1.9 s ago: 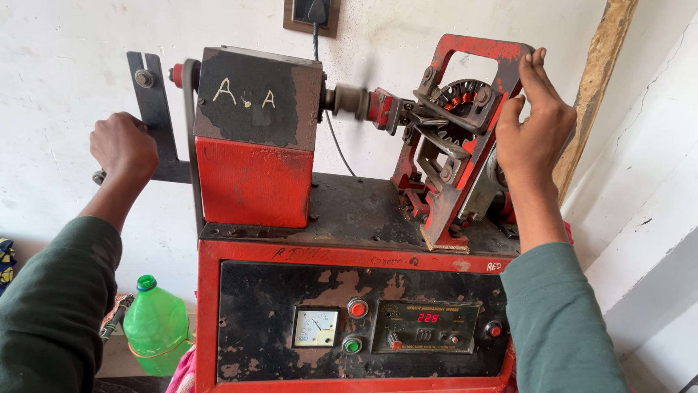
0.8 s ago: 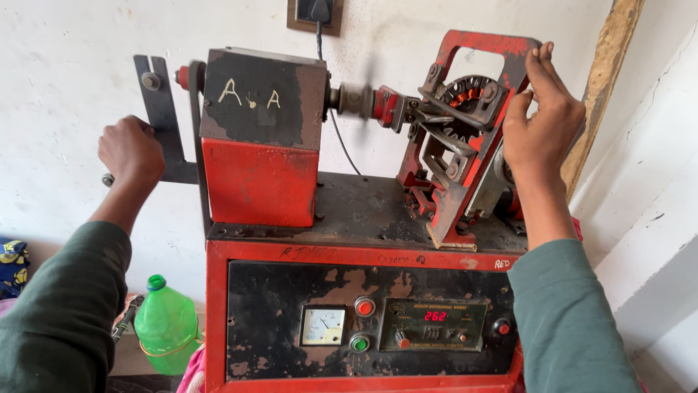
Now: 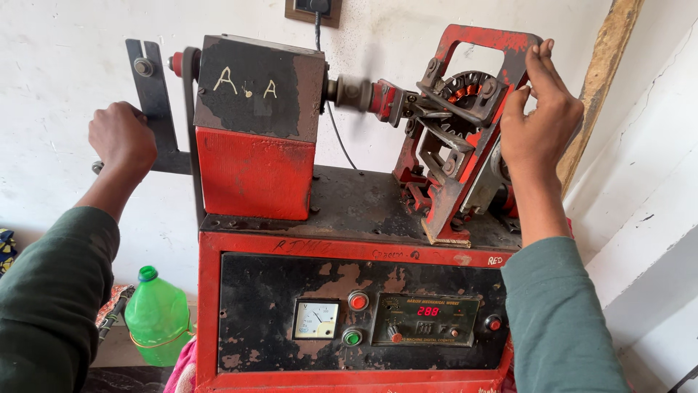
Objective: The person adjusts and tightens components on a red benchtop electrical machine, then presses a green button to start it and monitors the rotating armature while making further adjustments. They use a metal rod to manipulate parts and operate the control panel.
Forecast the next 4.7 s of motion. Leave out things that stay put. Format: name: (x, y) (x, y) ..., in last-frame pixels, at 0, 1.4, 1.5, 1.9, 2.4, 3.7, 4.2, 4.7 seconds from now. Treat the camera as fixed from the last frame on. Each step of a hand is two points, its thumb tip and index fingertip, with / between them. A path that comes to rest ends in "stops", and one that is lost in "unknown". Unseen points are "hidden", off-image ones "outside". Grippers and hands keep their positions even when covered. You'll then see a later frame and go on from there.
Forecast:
perforated L-shaped winding arm with counterweight: (364, 94) (364, 94) (364, 94) (364, 94) (364, 94) (366, 130) (366, 128) (364, 123)
left hand: (140, 119)/(141, 124) (136, 108)/(139, 113) (137, 111)/(138, 116) (137, 114)/(138, 117) (138, 119)/(134, 118) (376, 162)/(379, 134) (411, 177)/(408, 153) (404, 177)/(409, 157)
right hand: (534, 88)/(534, 47) (533, 87)/(534, 47) (533, 86)/(534, 47) (533, 88)/(535, 47) (532, 86)/(535, 44) (546, 87)/(543, 52) (545, 80)/(539, 48) (534, 82)/(520, 66)

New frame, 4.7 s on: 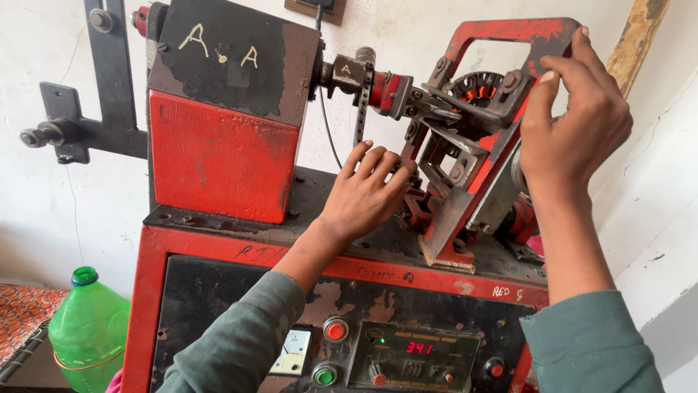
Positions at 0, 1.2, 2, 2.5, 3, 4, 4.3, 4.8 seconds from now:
left hand: (401, 187)/(408, 164) (396, 185)/(405, 164) (393, 190)/(401, 169) (393, 190)/(402, 169) (393, 190)/(401, 168) (397, 198)/(397, 175) (421, 189)/(419, 152) (440, 134)/(438, 123)
right hand: (562, 83)/(546, 64) (568, 88)/(542, 85) (552, 89)/(533, 81) (551, 96)/(535, 84) (552, 93)/(535, 81) (567, 90)/(550, 78) (567, 83)/(551, 73) (565, 85)/(546, 77)

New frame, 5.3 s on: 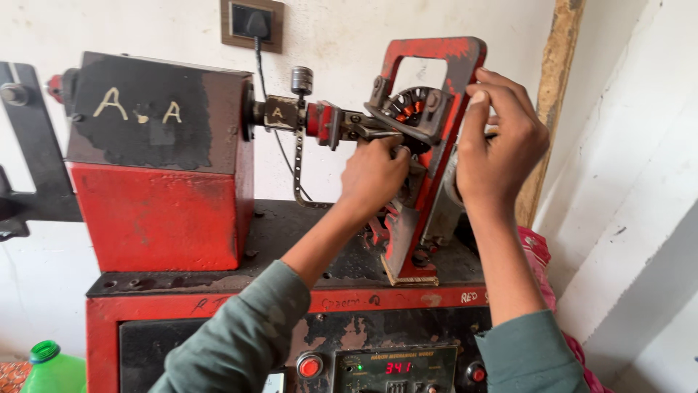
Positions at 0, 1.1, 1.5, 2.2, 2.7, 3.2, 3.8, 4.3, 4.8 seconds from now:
left hand: (403, 147)/(398, 137) (385, 180)/(382, 149) (381, 234)/(385, 210) (389, 194)/(384, 168) (391, 193)/(384, 164) (381, 191)/(375, 168) (382, 191)/(378, 169) (381, 205)/(382, 190) (520, 199)/(502, 178)
right hand: (487, 96)/(469, 89) (493, 102)/(472, 93) (493, 100)/(470, 96) (487, 98)/(469, 92) (487, 97)/(477, 103) (463, 120)/(450, 120) (452, 120)/(442, 115) (449, 118)/(442, 107) (516, 162)/(511, 162)

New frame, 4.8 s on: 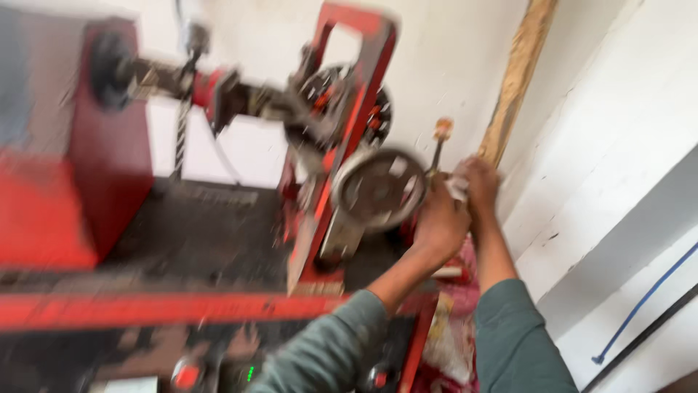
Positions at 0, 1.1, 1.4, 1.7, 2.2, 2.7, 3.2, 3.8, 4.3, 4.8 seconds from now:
metal lever rod with amber handle: (436, 159) (455, 140) (454, 153) (450, 156) (520, 139) (546, 212) (510, 235) (496, 231) (493, 241) (486, 254)
left hand: (456, 199)/(443, 174) (450, 157)/(408, 136) (451, 153)/(435, 137) (451, 155)/(432, 138) (499, 159)/(487, 140) (549, 233)/(517, 225) (514, 250)/(516, 255) (503, 237)/(505, 238) (499, 249)/(498, 247) (494, 254)/(502, 250)
right hand: (464, 157)/(460, 155) (422, 146)/(409, 155) (427, 150)/(412, 152) (435, 147)/(418, 144) (465, 176)/(452, 165) (492, 238)/(497, 232) (550, 189)/(549, 190) (470, 178)/(490, 222) (483, 174)/(508, 210) (516, 156)/(545, 186)

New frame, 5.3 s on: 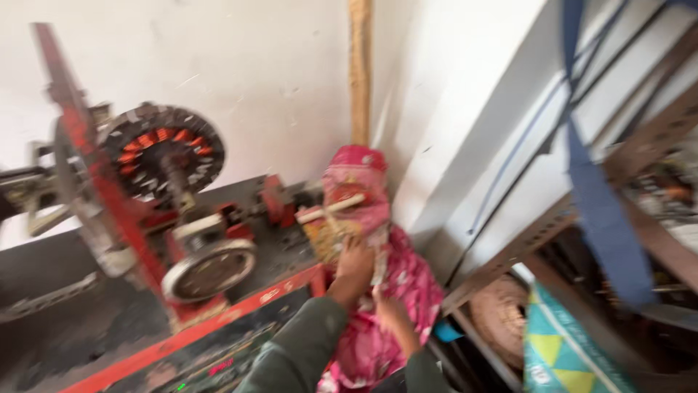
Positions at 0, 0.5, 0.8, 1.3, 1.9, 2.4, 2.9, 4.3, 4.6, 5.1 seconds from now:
metal lever rod with amber handle: (351, 246) (347, 247) (350, 245) hidden hidden (294, 266) stops
round slotted stator with copper coils: (166, 153) (166, 153) (166, 153) (137, 141) (168, 139) (168, 144) (167, 134) (177, 124) (185, 120) (188, 117)
left hand: (371, 260)/(374, 251) (371, 262)/(375, 257) (364, 270)/(362, 256) (180, 268)/(202, 281) (210, 210)/(200, 193) (206, 173)/(199, 157) (177, 139)/(181, 136) (173, 139)/(178, 131) (174, 139)/(175, 128) (183, 131)/(182, 111)
right hand: (369, 292)/(374, 287) (361, 191)/(362, 190) (287, 150)/(291, 140) (159, 134)/(148, 85) (190, 155)/(177, 104) (192, 146)/(155, 75) (191, 122)/(149, 92) (196, 130)/(192, 116) (200, 124)/(201, 115) (194, 126)/(170, 106)

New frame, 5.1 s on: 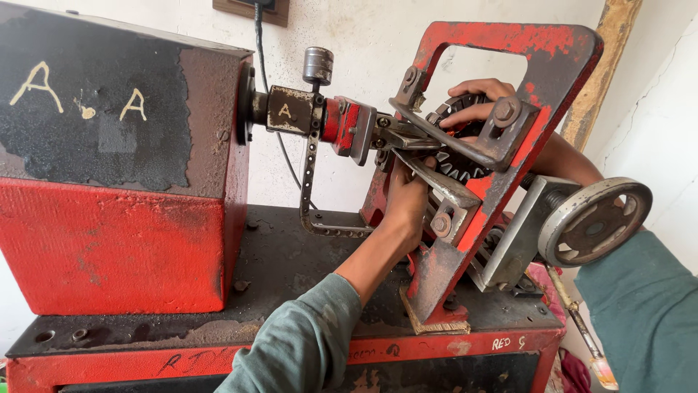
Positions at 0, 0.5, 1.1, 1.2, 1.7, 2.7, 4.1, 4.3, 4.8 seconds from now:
metal lever rod with amber handle: (575, 311) (575, 311) (575, 311) (575, 311) (575, 311) (575, 333) (632, 161) (638, 159) (585, 305)
left hand: (430, 159)/(424, 148) (431, 157)/(431, 154) (430, 158)/(426, 150) (429, 157)/(421, 152) (427, 156)/(420, 147) (422, 165)/(413, 150) (406, 165)/(404, 156) (413, 156)/(405, 149) (432, 156)/(427, 153)
right hand: (458, 150)/(446, 129) (463, 149)/(456, 138) (475, 157)/(470, 144) (473, 155)/(467, 141) (467, 146)/(462, 132) (560, 327)/(569, 320) (617, 156)/(631, 146) (626, 160)/(636, 151) (637, 349)/(652, 353)

